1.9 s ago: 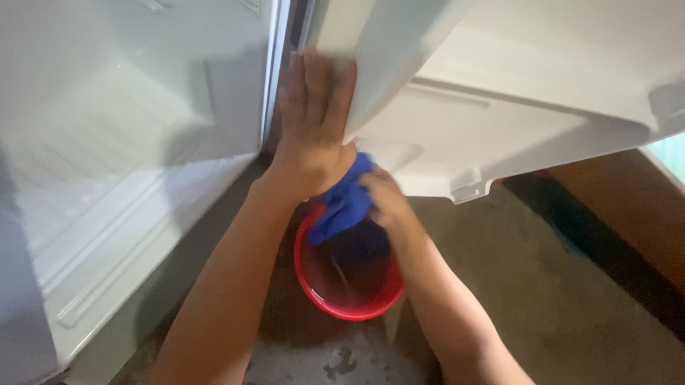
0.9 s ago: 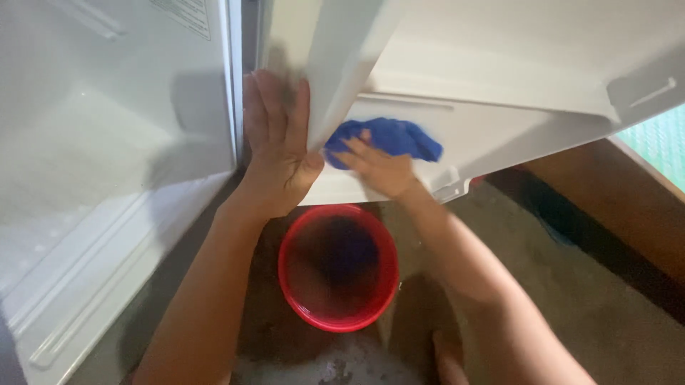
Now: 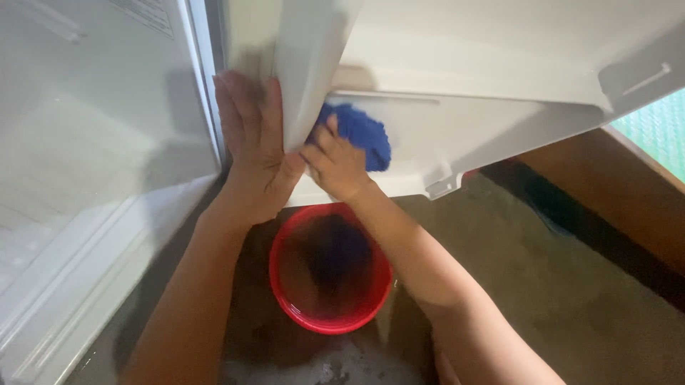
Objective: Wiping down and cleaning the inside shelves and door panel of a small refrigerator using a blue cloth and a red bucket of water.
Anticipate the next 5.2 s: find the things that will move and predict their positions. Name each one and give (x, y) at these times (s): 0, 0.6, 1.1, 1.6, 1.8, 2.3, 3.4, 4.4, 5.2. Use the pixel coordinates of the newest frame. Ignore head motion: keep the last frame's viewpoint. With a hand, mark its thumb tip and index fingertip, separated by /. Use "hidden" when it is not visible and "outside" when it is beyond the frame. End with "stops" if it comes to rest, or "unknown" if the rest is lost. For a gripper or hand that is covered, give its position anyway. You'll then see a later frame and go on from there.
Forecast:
blue cleaning cloth: (356, 134) (411, 123) (482, 127) (474, 145) (441, 174) (447, 127) (307, 207) (330, 270) (338, 266)
left hand: (301, 152)/(269, 81) (309, 160)/(268, 90) (311, 164)/(265, 91) (317, 165)/(267, 93) (311, 162)/(268, 93) (288, 151)/(268, 98) (289, 147)/(263, 88) (322, 291)/(322, 272) (323, 258)/(318, 266)
right hand: (310, 157)/(300, 145) (364, 156)/(363, 149) (469, 124)/(479, 96) (485, 144)/(513, 117) (454, 174)/(465, 144) (475, 108)/(514, 107) (311, 191)/(314, 178) (338, 265)/(332, 236) (350, 241)/(347, 235)

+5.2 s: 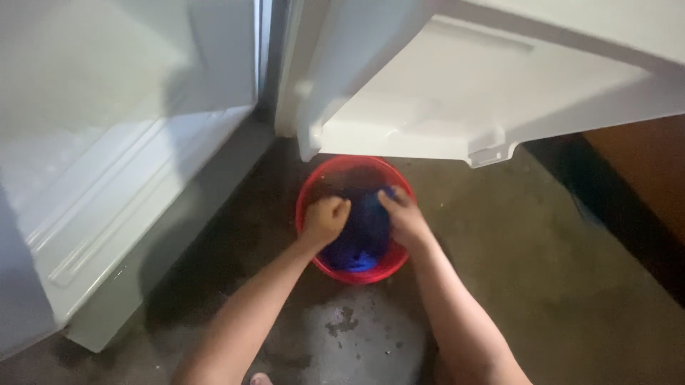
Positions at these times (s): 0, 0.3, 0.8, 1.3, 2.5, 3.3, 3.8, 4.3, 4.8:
blue cleaning cloth: (364, 217) (389, 214) (374, 203) (348, 211) (365, 216) (367, 210) (369, 199) (375, 206) (371, 209)
left hand: (352, 206)/(345, 214) (358, 193)/(369, 199) (343, 186)/(338, 184) (336, 212)/(338, 199) (348, 181)/(362, 188) (348, 179)/(363, 197) (360, 173)/(384, 181) (360, 169)/(386, 179) (372, 185)/(379, 197)
right hand: (380, 195)/(377, 189) (417, 194)/(415, 189) (410, 191)/(414, 190) (357, 201)/(354, 189) (346, 207)/(352, 199) (357, 194)/(361, 205) (358, 192)/(369, 171) (364, 200)/(365, 196) (357, 198)/(360, 196)

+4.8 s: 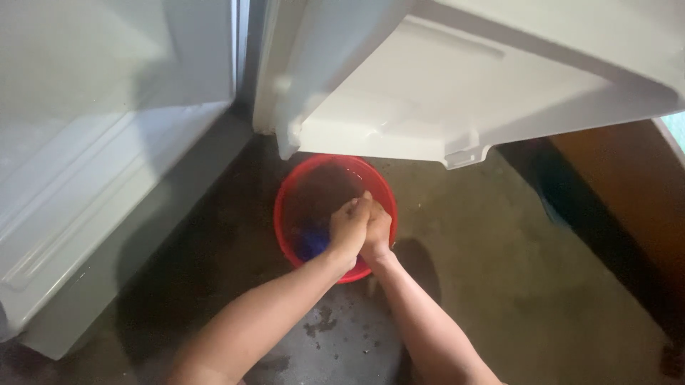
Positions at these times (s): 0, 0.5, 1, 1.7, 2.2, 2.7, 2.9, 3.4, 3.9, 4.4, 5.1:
blue cleaning cloth: (364, 221) (364, 223) (373, 213) (376, 206) (361, 219) (370, 221) (377, 231) (403, 213) (402, 205) (391, 217) (437, 195)
left hand: (367, 198)/(372, 210) (347, 186)/(370, 198) (361, 174)/(368, 173) (390, 206)/(377, 194) (356, 203)/(358, 204) (356, 195)/(366, 201) (363, 190)/(371, 208) (363, 188)/(376, 204) (408, 242)/(401, 232) (419, 274)/(409, 263) (438, 284)/(439, 256)
right hand: (351, 210)/(353, 208) (372, 200)/(367, 201) (358, 222)/(378, 181) (367, 197)/(362, 208) (351, 206)/(352, 209) (354, 211)/(353, 205) (398, 202)/(383, 220) (400, 190)/(390, 215) (392, 184)/(387, 205) (396, 187)/(389, 206) (446, 162)/(438, 182)

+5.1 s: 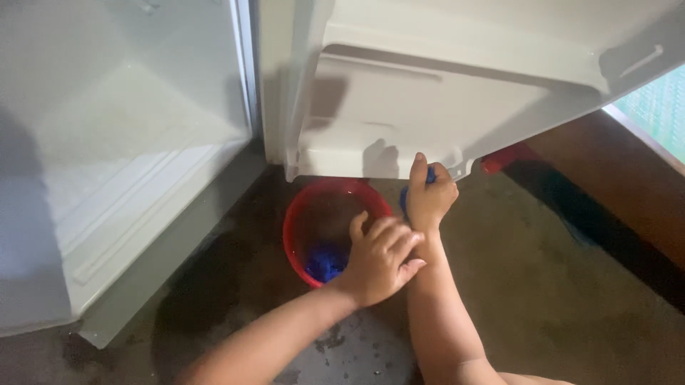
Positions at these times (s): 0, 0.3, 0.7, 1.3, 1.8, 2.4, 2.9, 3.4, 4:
blue cleaning cloth: (420, 186) (428, 174) (409, 194) (399, 192) (403, 168) (394, 154) (370, 159) (346, 155) (339, 196)
left hand: (421, 264)/(417, 237) (423, 267)/(421, 240) (418, 266)/(414, 250) (375, 177)/(373, 177) (356, 173)/(349, 150) (367, 172)/(356, 157) (339, 143)/(342, 154) (332, 138)/(347, 137) (341, 159)/(353, 140)
right hand: (422, 155)/(421, 175) (413, 152)/(422, 173) (426, 145)/(421, 167) (441, 147)/(422, 163) (439, 154)/(425, 139) (448, 147)/(437, 141) (472, 145)/(450, 150) (506, 152)/(461, 121) (500, 159)/(455, 117)

